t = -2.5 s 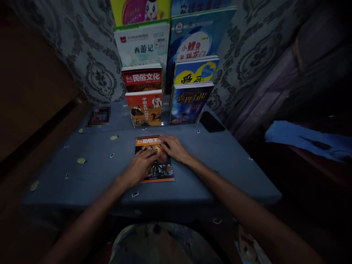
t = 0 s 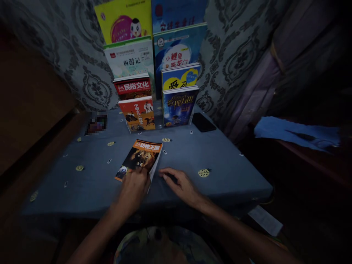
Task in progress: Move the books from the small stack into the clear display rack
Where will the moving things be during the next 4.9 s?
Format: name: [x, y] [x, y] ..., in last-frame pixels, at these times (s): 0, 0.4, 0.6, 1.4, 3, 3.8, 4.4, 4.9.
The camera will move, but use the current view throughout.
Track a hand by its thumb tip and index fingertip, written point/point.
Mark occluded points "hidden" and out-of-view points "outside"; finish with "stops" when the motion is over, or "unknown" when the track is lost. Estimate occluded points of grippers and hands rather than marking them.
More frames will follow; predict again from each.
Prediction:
orange lion-cover book: [140, 161] [143, 165] [140, 167] [139, 154] [135, 158] [130, 151] [130, 146] [140, 162]
left hand: [146, 175]/[147, 177] [135, 160]/[133, 157] [133, 152]/[131, 153] [127, 137]/[132, 137] [138, 146]/[139, 158] [115, 131]/[130, 133] [122, 143]/[127, 139] [134, 151]/[130, 147]
right hand: [163, 176]/[157, 172] [159, 173]/[153, 167] [159, 169]/[154, 162] [148, 125]/[134, 131] [144, 140]/[140, 141] [144, 126]/[134, 130] [144, 145]/[140, 141] [153, 146]/[155, 138]

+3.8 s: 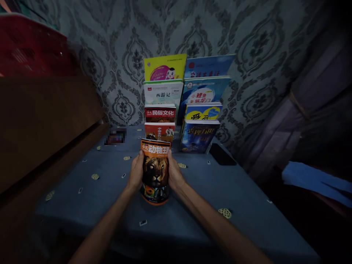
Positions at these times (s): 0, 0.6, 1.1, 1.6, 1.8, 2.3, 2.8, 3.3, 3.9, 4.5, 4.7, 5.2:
orange lion-cover book: [156, 172] [155, 167] [157, 183] [161, 183] [161, 183] [161, 183] [161, 183] [159, 182] [162, 186] [161, 183] [160, 176] [159, 158]
left hand: [143, 150]/[152, 153] [145, 162]/[147, 157] [151, 170]/[147, 165] [151, 168]/[155, 165] [151, 168]/[154, 164] [166, 204]/[176, 196] [179, 201]/[171, 193] [175, 194]/[173, 187] [150, 176]/[148, 168] [149, 164]/[148, 166] [148, 157]/[148, 158] [142, 152]/[146, 150]
right hand: [168, 149]/[156, 151] [165, 167]/[160, 163] [170, 169]/[172, 161] [159, 173]/[153, 165] [168, 170]/[162, 165] [171, 170]/[165, 165] [176, 167]/[170, 162] [179, 168]/[174, 163] [175, 172]/[172, 170] [172, 171]/[172, 171] [172, 162]/[171, 162] [176, 159]/[173, 164]

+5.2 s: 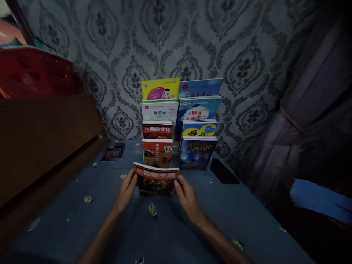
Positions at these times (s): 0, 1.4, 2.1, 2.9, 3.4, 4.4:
orange lion-cover book: [156, 180] [160, 149] [158, 153] stops
red and black Great Wall book: [113, 152] [113, 152] [113, 152] [113, 152] [113, 152] [127, 209]
left hand: [138, 173]/[142, 170] [146, 143]/[148, 144] [145, 148]/[147, 148] [130, 156]/[130, 154] [126, 158]/[124, 155] [117, 192]/[121, 187]
right hand: [174, 181]/[171, 187] [172, 153]/[171, 148] [170, 163]/[169, 154] [171, 166]/[170, 156] [168, 182]/[164, 176] [130, 197]/[123, 190]

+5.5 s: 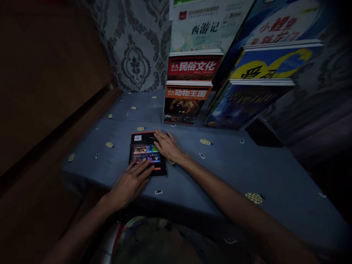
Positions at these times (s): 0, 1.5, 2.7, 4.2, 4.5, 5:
red and black Great Wall book: [147, 154] [140, 153] [146, 159] [163, 162] [177, 147] [171, 160]
left hand: [146, 176]/[155, 166] [143, 164]/[147, 165] [136, 156]/[137, 150] [154, 147]/[151, 138] [155, 151]/[162, 144] [155, 153]/[161, 148]
right hand: [155, 142]/[152, 134] [168, 163]/[163, 158] [172, 156]/[169, 151] [183, 149]/[185, 145] [205, 152]/[198, 152] [163, 153]/[153, 144]

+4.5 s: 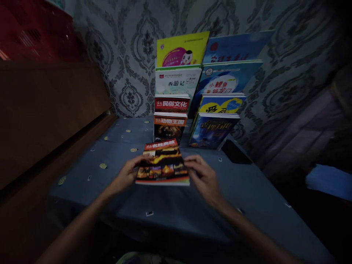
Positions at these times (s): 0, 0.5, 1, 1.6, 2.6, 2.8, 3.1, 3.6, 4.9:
red and black Great Wall book: [163, 164] [160, 178] [160, 178] [160, 178] [159, 170] [159, 170] [158, 169] [158, 178] [161, 179]
left hand: [145, 168]/[151, 162] [146, 172]/[151, 167] [146, 171]/[150, 163] [164, 205]/[172, 198] [157, 185]/[160, 184] [155, 182]/[158, 183] [154, 182]/[159, 172] [141, 176]/[142, 173] [144, 181]/[150, 176]
right hand: [184, 168]/[179, 169] [153, 172]/[144, 163] [170, 164]/[165, 155] [170, 164]/[165, 157] [187, 157]/[182, 155] [188, 156]/[183, 154] [188, 156]/[183, 154] [179, 164]/[177, 169] [171, 165]/[166, 157]

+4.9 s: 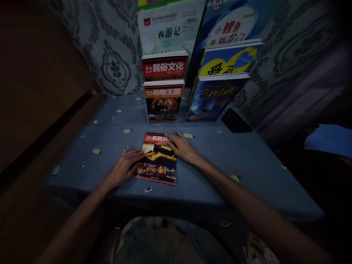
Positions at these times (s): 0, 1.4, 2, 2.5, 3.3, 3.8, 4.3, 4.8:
red and black Great Wall book: [158, 158] [159, 155] [163, 157] [165, 155] [160, 159] [153, 156] [159, 162] [153, 138]
left hand: [140, 162]/[147, 156] [149, 178]/[160, 171] [162, 156]/[158, 153] [172, 158]/[163, 152] [157, 151]/[154, 149] [151, 143]/[145, 151] [160, 157]/[158, 159] [130, 131]/[140, 136]
right hand: [169, 143]/[162, 135] [191, 165]/[186, 158] [183, 154]/[184, 149] [172, 149]/[170, 146] [165, 152]/[158, 149] [165, 150]/[156, 151] [165, 152]/[158, 150] [178, 135]/[164, 133]

